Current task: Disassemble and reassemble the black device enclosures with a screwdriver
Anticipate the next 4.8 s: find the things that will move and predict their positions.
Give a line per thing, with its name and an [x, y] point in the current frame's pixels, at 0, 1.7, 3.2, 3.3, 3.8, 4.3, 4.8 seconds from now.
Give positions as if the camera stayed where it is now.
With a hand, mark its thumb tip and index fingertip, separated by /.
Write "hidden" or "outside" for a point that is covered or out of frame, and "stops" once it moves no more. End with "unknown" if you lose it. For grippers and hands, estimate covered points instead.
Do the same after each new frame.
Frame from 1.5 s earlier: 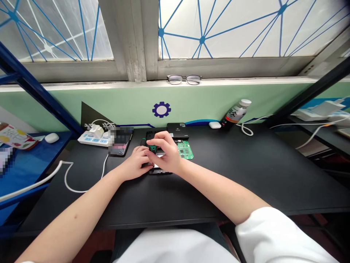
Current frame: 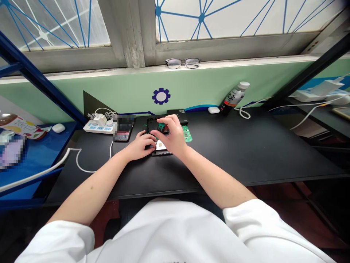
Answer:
green and black screwdriver: [161, 128] [152, 136] [157, 135] [156, 133] [160, 132] [158, 134] [161, 131]
left hand: [153, 148]/[154, 150] [154, 148]/[156, 143] [156, 151]/[154, 142] [156, 151]/[155, 141] [156, 151]/[155, 141] [156, 151]/[154, 144] [154, 149]/[156, 142]
right hand: [152, 130]/[156, 122] [153, 133]/[145, 126] [164, 131]/[153, 125] [161, 133]/[154, 125] [160, 134]/[157, 123] [165, 131]/[153, 125] [158, 134]/[159, 123]

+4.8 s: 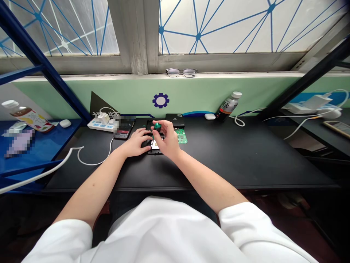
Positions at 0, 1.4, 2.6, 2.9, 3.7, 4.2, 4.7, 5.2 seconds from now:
left hand: [150, 148]/[153, 142] [151, 149]/[151, 143] [150, 151]/[151, 145] [142, 137]/[142, 134] [135, 133]/[137, 132] [146, 138]/[149, 139] [148, 148]/[150, 149] [150, 154]/[151, 154]

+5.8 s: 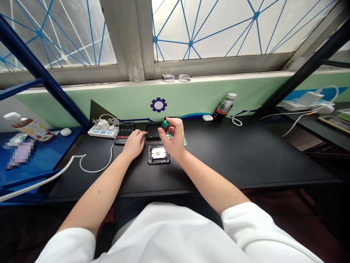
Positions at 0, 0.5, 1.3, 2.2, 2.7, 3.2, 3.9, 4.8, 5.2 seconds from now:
green and black screwdriver: [165, 126] [167, 126] [176, 129] [175, 130] [174, 131] [169, 136] [167, 136] [172, 134] [169, 136]
left hand: [143, 138]/[147, 136] [144, 144]/[152, 143] [156, 161]/[156, 153] stops
right hand: [161, 129]/[166, 120] [164, 129]/[165, 121] [173, 131]/[176, 124] [172, 133]/[175, 124] [170, 134]/[173, 125] [174, 135]/[167, 128] [172, 137]/[163, 131] [171, 137]/[168, 126] [176, 135]/[168, 129]

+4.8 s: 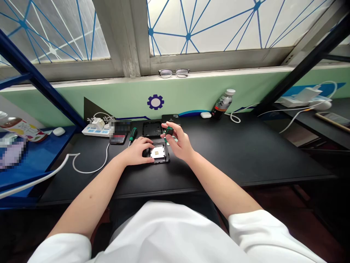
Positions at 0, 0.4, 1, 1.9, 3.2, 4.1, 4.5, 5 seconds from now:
left hand: [154, 161]/[155, 151] [154, 160]/[155, 151] [154, 161]/[155, 151] [154, 161]/[155, 151] [154, 160]/[154, 151] [154, 161]/[155, 151] [155, 157]/[158, 145] [156, 150]/[154, 152]
right hand: [168, 136]/[165, 123] [173, 134]/[164, 127] [171, 134]/[167, 127] [166, 137]/[171, 127] [166, 138]/[169, 127] [165, 137]/[169, 128] [169, 134]/[177, 124] [167, 137]/[177, 128]

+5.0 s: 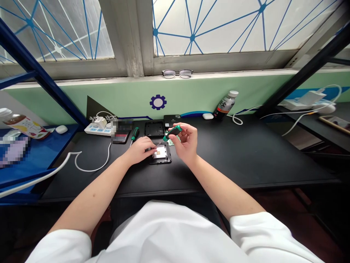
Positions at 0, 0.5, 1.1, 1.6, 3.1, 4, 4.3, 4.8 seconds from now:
green and black screwdriver: [172, 134] [175, 132] [173, 132] [173, 133] [174, 133] [173, 133] [177, 131] [183, 127]
left hand: [157, 150]/[156, 151] [155, 147]/[155, 150] [155, 152]/[156, 152] [155, 152]/[155, 152] [155, 151]/[156, 152] [154, 146]/[154, 148] [144, 139]/[146, 139] [141, 138]/[142, 138]
right hand: [170, 137]/[180, 128] [171, 135]/[181, 126] [170, 136]/[174, 126] [169, 136]/[174, 127] [171, 136]/[176, 126] [171, 135]/[179, 126] [173, 132]/[178, 125] [179, 128]/[178, 122]

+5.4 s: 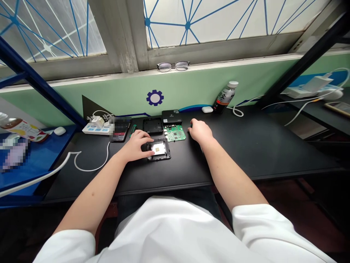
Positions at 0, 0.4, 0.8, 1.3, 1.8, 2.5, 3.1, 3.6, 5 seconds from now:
silver metal plate: [159, 149] [159, 149] [159, 149] [157, 150] [172, 148] [176, 148] stops
left hand: [153, 152]/[154, 143] [153, 155]/[154, 146] [153, 156]/[153, 146] [153, 158]/[153, 148] [154, 157]/[153, 147] [154, 158]/[154, 147] [147, 140]/[150, 133] [146, 139]/[149, 130] [145, 139]/[147, 141]
right hand: [190, 128]/[191, 125] [189, 129]/[189, 126] [162, 139]/[161, 136] [158, 155]/[152, 148] [173, 153]/[170, 148] [179, 153]/[176, 151] [177, 155]/[173, 150] [177, 140]/[176, 143] [177, 140]/[174, 142]

